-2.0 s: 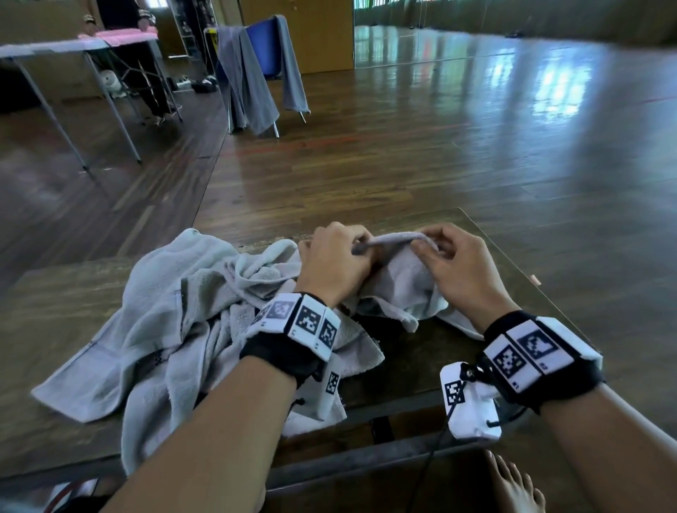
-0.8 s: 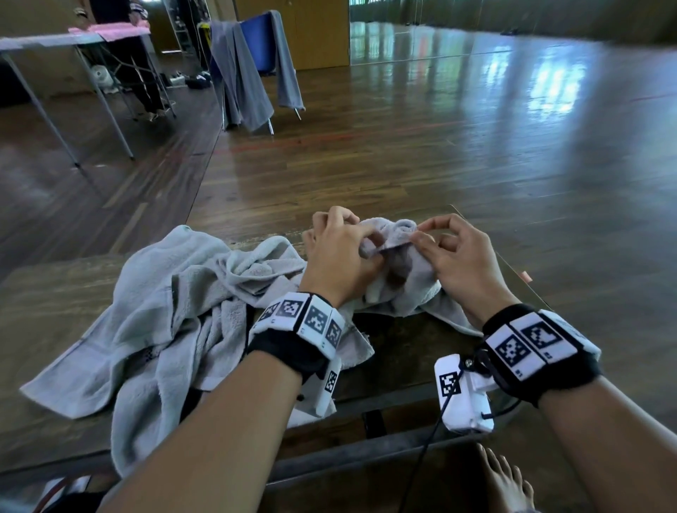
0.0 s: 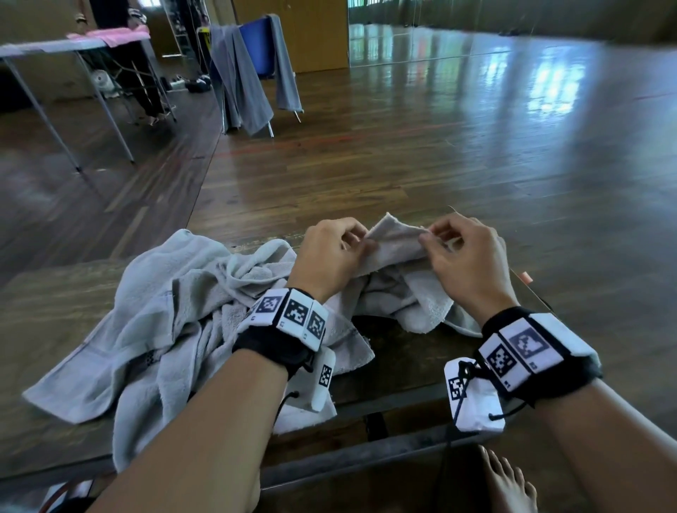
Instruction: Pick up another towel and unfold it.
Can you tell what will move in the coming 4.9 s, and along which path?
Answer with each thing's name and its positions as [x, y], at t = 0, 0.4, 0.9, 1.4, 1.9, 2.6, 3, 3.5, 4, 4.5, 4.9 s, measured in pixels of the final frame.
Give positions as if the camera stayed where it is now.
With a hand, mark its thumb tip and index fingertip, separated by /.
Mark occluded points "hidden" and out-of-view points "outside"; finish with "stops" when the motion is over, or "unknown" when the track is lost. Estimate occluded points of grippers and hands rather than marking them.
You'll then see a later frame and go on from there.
light grey towel with checkered stripe: [398, 273] [411, 291] [427, 285] [440, 287] [427, 298] [370, 319] [388, 330] [372, 195] [376, 209] [417, 233] [433, 272]
left hand: [376, 239]/[371, 240] [399, 253]/[396, 256] [364, 248]/[365, 252] [374, 245]/[363, 249] [354, 237]/[349, 251] [343, 325]/[340, 322] [365, 307]/[360, 309] [293, 179]/[293, 182] [307, 203]/[304, 217] [332, 250]/[338, 249] [334, 266]/[328, 278]
right hand: [421, 233]/[425, 236] [418, 237]/[411, 239] [480, 232]/[480, 232] [532, 227]/[535, 227] [486, 263]/[488, 267] [389, 298]/[390, 300] [403, 299]/[402, 302] [443, 167]/[438, 170] [444, 186]/[444, 185] [533, 228]/[533, 234] [556, 262]/[553, 269]

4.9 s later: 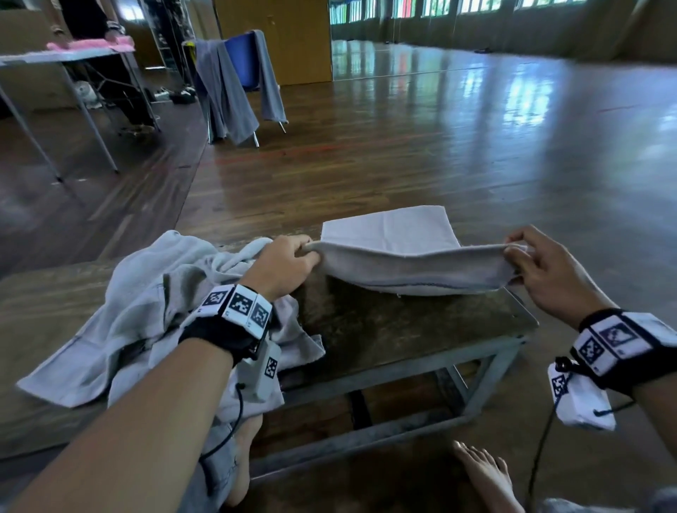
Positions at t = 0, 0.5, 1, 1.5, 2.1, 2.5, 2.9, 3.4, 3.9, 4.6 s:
light grey towel with checkered stripe: [402, 257] [396, 282] [395, 281] [401, 297] [398, 302] [400, 314] [396, 308] [397, 312] [399, 316] [405, 319]
left hand: [315, 255]/[309, 265] [324, 295]/[322, 306] [333, 287]/[320, 298] [329, 258]/[315, 271] [317, 259]/[307, 270] [318, 288]/[313, 289] [317, 266]/[315, 278] [308, 266]/[302, 274] [313, 280]/[322, 279] [404, 254]/[408, 259]
right hand: [505, 246]/[502, 251] [477, 273]/[479, 283] [461, 295]/[460, 303] [473, 255]/[474, 269] [473, 253]/[472, 268] [461, 272]/[470, 289] [445, 259]/[433, 263] [454, 249]/[451, 259] [441, 266]/[430, 271] [414, 267]/[426, 256]

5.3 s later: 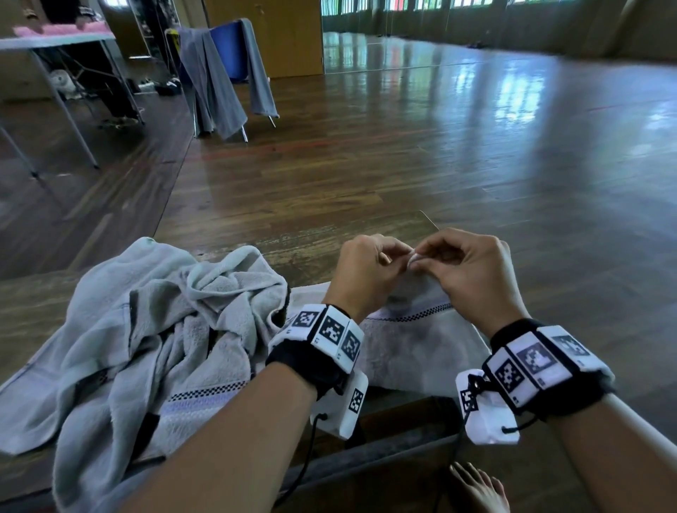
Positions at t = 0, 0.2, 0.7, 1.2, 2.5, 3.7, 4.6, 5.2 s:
light grey towel with checkered stripe: [415, 338] [416, 340] [413, 343] [412, 343] [408, 344] [421, 337] [399, 272] [396, 294]
left hand: [412, 258]/[416, 254] [411, 258]/[416, 256] [415, 261]/[416, 260] [411, 265]/[418, 263] [420, 273]/[409, 267] [331, 310]/[334, 312] [301, 195]/[305, 189] [313, 326]/[308, 323]
right hand: [413, 265]/[417, 261] [417, 262]/[420, 258] [419, 263]/[420, 261] [417, 267]/[418, 263] [418, 265]/[420, 265] [502, 258]/[510, 262] [514, 203]/[519, 202] [502, 303]/[500, 303]

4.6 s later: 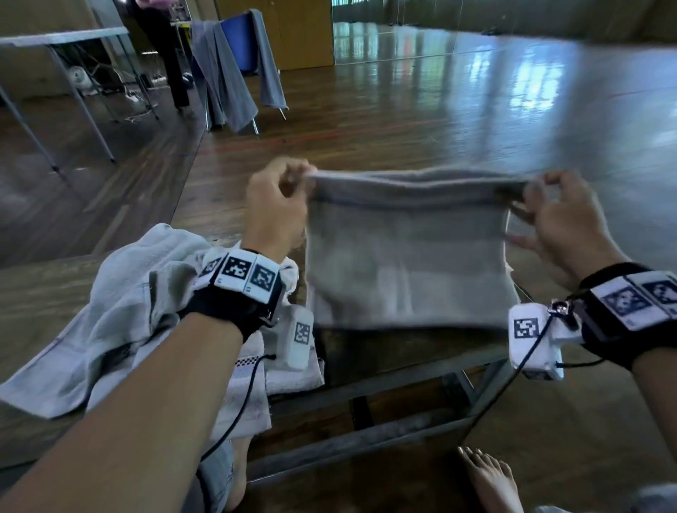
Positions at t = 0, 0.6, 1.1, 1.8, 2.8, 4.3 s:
light grey towel with checkered stripe: [407, 252] [404, 275] [418, 308] [411, 299] [414, 214] [398, 285]
left hand: [312, 176]/[316, 170] [324, 305]/[318, 301] [325, 286]/[319, 286] [332, 268]/[330, 270] [314, 231]/[315, 218] [363, 303]/[352, 304]
right hand: [524, 183]/[529, 181] [511, 284]/[509, 284] [502, 279]/[508, 289] [479, 269]/[483, 276] [514, 226]/[514, 216] [448, 304]/[448, 316]

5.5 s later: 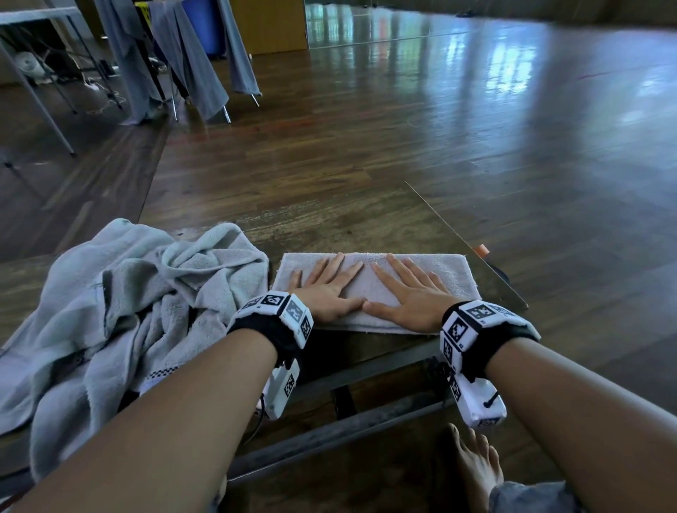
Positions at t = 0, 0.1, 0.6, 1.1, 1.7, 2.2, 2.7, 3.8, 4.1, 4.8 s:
light grey towel with checkered stripe: [372, 290] [372, 290] [373, 291] [373, 290] [372, 292] [367, 291] [380, 273] [385, 252] [384, 236] [379, 277]
left hand: [364, 300]/[359, 262] [363, 304]/[353, 262] [353, 310]/[326, 257] [376, 299]/[361, 257] [350, 315]/[322, 254] [349, 288]/[323, 249] [341, 271]/[324, 270] [355, 272]/[362, 265] [344, 232]/[342, 243] [352, 265]/[343, 268]
right hand: [364, 305]/[373, 263] [363, 308]/[375, 262] [396, 313]/[417, 259] [360, 287]/[366, 258] [399, 287]/[431, 256] [376, 298]/[393, 281] [397, 281]/[399, 264] [428, 301]/[397, 254] [410, 302]/[398, 261] [413, 254]/[409, 260]

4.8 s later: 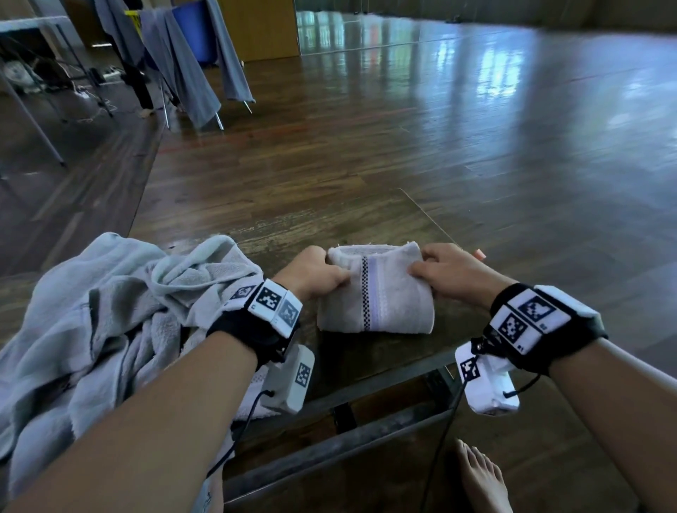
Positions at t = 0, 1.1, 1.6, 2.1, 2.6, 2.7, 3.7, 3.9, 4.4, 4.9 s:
light grey towel with checkered stripe: [377, 290] [373, 321] [374, 324] [372, 313] [377, 309] [376, 308] [360, 310] [359, 312] stops
left hand: [349, 278]/[339, 282] [334, 273]/[330, 275] [338, 272]/[333, 280] [367, 281]/[352, 259] [374, 300]/[356, 285] [378, 312]/[363, 290] [371, 325]/[344, 274] [371, 331]/[341, 274] [362, 340]/[326, 275] [339, 291]/[316, 311]
right hand: [411, 265]/[407, 271] [406, 275]/[413, 289] [411, 284]/[414, 292] [423, 291]/[433, 298] [424, 283]/[440, 301] [404, 296]/[404, 299] [367, 306]/[387, 268] stops

